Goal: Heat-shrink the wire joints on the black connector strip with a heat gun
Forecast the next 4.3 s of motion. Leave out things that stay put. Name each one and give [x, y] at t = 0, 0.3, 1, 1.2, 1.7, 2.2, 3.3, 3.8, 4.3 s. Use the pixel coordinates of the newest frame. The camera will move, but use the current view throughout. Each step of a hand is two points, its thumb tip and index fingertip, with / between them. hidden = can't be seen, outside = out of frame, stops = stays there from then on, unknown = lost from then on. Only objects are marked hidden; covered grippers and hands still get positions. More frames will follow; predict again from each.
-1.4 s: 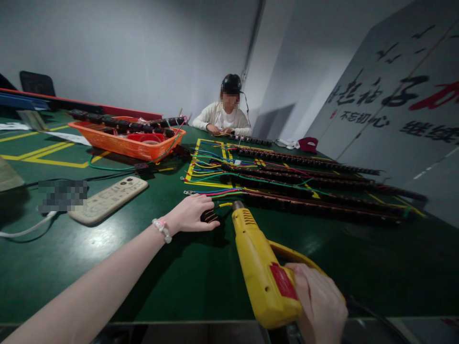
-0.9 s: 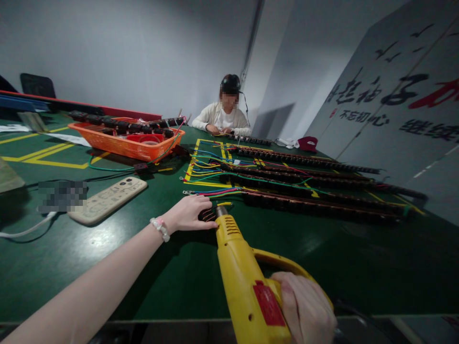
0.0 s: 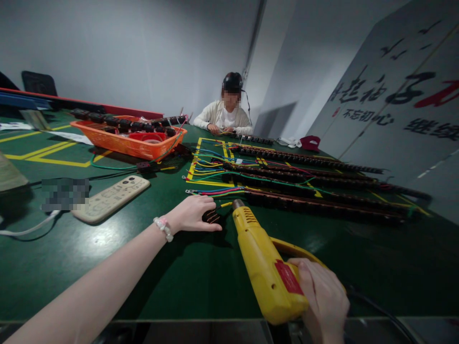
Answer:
yellow heat gun: [265, 266] [261, 274] [256, 285] [259, 279] [275, 262] [276, 261] [278, 261] [276, 261] [271, 261]
small black connector with green wire: [210, 216] [211, 217] [210, 216] [208, 214] [199, 207] [180, 185] stops
small black connector with green wire: [144, 165] [144, 165] [144, 165] [144, 165] [144, 165] [144, 165] [145, 168] [155, 167] [160, 177]
left hand: [221, 229]/[208, 216] [221, 234]/[209, 217] [220, 230]/[212, 216] [218, 228]/[213, 212] [208, 213]/[202, 206] [190, 187]/[188, 181] [154, 177]/[149, 168] [159, 170]/[159, 163] [168, 182]/[158, 180]
right hand: [303, 265]/[289, 267] [302, 276]/[287, 276] [303, 286]/[284, 282] [304, 280]/[286, 279] [313, 264]/[298, 262] [312, 266]/[299, 262] [316, 268]/[303, 264] [316, 265]/[300, 265] [313, 266]/[298, 265]

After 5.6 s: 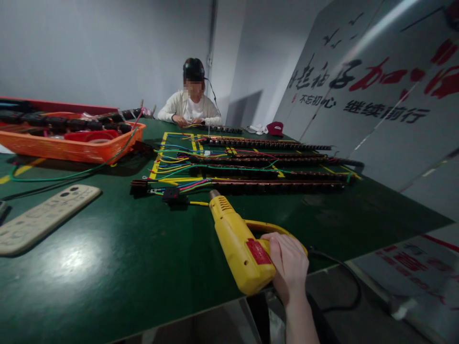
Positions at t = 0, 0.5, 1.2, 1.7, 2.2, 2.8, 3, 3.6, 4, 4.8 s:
yellow heat gun: [238, 243] [239, 243] [238, 243] [238, 245] [216, 259] [204, 263] [204, 263] [233, 245] [222, 252] [201, 263]
small black connector with green wire: [172, 195] [172, 195] [168, 196] [168, 196] [167, 197] [163, 198] stops
right hand: [273, 239]/[262, 240] [273, 239]/[262, 241] [273, 239]/[262, 240] [272, 243]/[262, 244] [251, 254]/[242, 256] [241, 257]/[232, 255] [241, 255]/[233, 256] [262, 240]/[255, 241] [252, 251]/[245, 249] [238, 254]/[229, 255]

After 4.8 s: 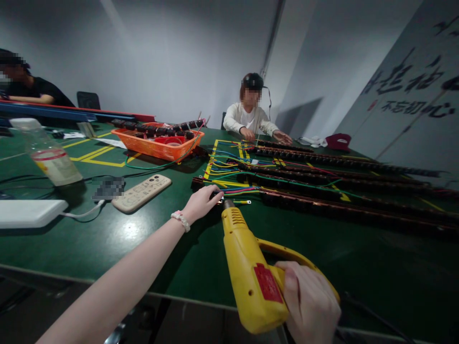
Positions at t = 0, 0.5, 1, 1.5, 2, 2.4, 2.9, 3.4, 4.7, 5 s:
yellow heat gun: [248, 268] [277, 258] [273, 257] [241, 265] [251, 265] [272, 259] [272, 259] [269, 258] [249, 269] [262, 268]
left hand: [224, 194]/[221, 195] [223, 193]/[221, 195] [222, 191]/[221, 194] [223, 192]/[221, 195] [220, 190]/[218, 195] [221, 190]/[217, 197] [214, 185]/[211, 191] [220, 212]/[218, 203] [226, 214]/[230, 199] [225, 214]/[231, 199]
right hand: [291, 272]/[277, 269] [317, 265]/[304, 264] [312, 269]/[302, 265] [281, 273]/[271, 273] [295, 271]/[282, 268] [314, 266]/[300, 266] [314, 266]/[301, 265] [312, 267]/[301, 264] [298, 282]/[282, 274] [312, 279]/[294, 272]

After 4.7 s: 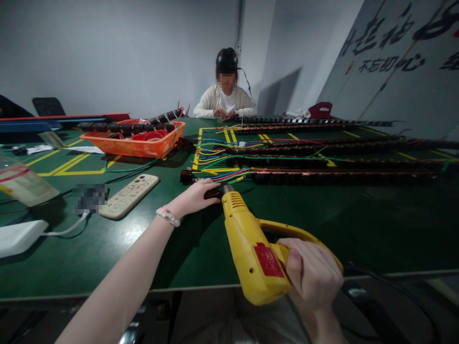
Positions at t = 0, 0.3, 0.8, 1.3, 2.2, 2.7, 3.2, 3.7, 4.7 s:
yellow heat gun: [249, 247] [261, 244] [276, 236] [263, 243] [270, 242] [281, 236] [281, 236] [246, 244] [281, 234]
right hand: [295, 249]/[280, 245] [307, 244]/[291, 241] [325, 239]/[307, 236] [310, 249]/[294, 245] [321, 247]/[302, 243] [332, 243]/[313, 239] [328, 243]/[311, 240] [288, 250]/[277, 248] [332, 241]/[313, 238]

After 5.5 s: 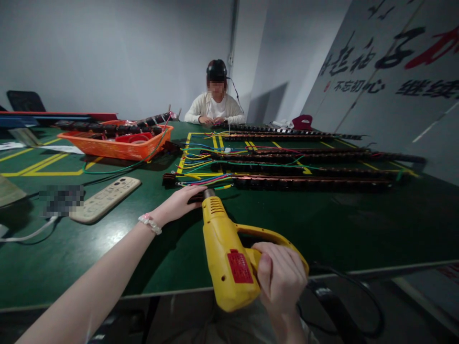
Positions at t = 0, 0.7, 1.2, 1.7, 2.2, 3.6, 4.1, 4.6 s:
yellow heat gun: [224, 251] [254, 239] [247, 248] [226, 255] [244, 245] [229, 250] [230, 250] [249, 240]
right hand: [267, 255]/[254, 250] [299, 245]/[281, 241] [291, 254]/[274, 248] [271, 257]/[256, 252] [289, 249]/[271, 244] [274, 254]/[258, 248] [274, 254]/[258, 247] [292, 243]/[276, 240]

